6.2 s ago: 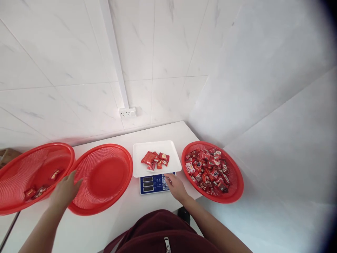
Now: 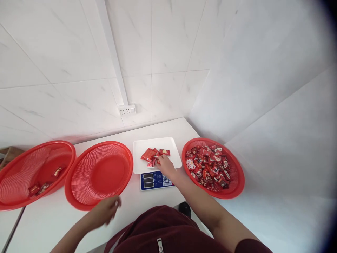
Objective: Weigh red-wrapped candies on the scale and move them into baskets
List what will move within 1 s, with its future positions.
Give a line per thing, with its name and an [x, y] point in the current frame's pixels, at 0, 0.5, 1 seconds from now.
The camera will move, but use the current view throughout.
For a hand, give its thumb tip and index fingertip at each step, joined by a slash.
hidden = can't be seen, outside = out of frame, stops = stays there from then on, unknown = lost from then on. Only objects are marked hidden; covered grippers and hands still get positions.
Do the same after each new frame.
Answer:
small red-wrapped candy: [158, 162] [165, 166] [166, 166]
left hand: [126, 192]/[127, 194] [151, 161]/[150, 155] [148, 156]/[149, 151]
right hand: [158, 164]/[156, 161] [165, 160]/[164, 161] [168, 161]/[166, 162]

